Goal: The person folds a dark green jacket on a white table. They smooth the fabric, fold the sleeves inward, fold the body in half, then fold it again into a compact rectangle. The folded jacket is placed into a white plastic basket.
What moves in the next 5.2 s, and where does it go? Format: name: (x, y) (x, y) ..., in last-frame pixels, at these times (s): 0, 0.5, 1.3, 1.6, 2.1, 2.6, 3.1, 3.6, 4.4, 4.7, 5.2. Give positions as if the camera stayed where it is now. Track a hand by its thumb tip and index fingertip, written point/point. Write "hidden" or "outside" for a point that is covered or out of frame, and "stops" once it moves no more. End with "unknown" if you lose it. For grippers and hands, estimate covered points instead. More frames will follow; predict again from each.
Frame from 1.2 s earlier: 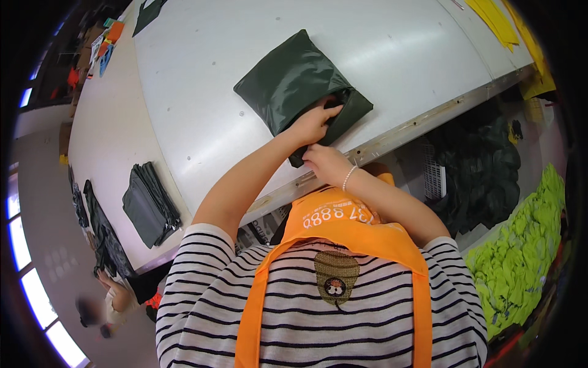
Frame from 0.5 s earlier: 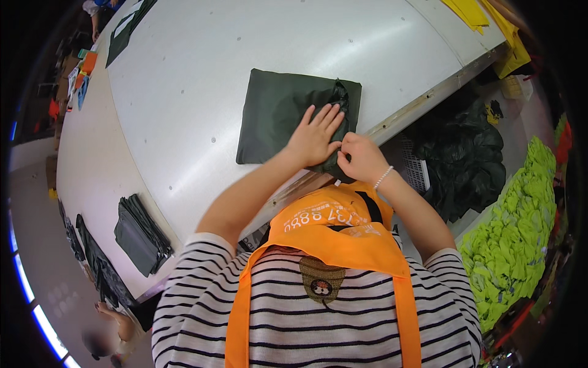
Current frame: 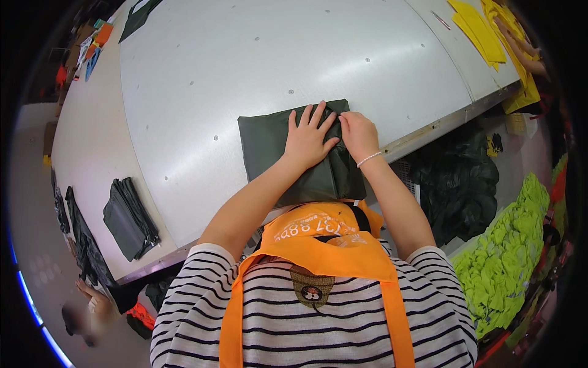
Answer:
dark green jacket pouch with printed label: (301, 155) (302, 152) (309, 159) (314, 164) (311, 161) (295, 141) (294, 117) (266, 191) (243, 242) stops
left hand: (333, 138)/(330, 116) (344, 149)/(338, 122) (311, 111)/(306, 99) (311, 100)/(307, 100) (309, 97)/(306, 101) (296, 81)/(292, 82) (275, 151)/(240, 138) (260, 263)/(246, 268) (279, 270)/(283, 269) (283, 282)/(280, 277) (343, 304)/(335, 300)
right hand: (340, 118)/(342, 117) (339, 111)/(340, 112) (320, 112)/(323, 112) (318, 98)/(315, 98) (332, 129)/(335, 131) (353, 189)/(352, 183) (345, 111)/(354, 103) (259, 198)/(261, 183) (278, 238)/(276, 232) (307, 261)/(302, 257) (363, 296)/(355, 291)

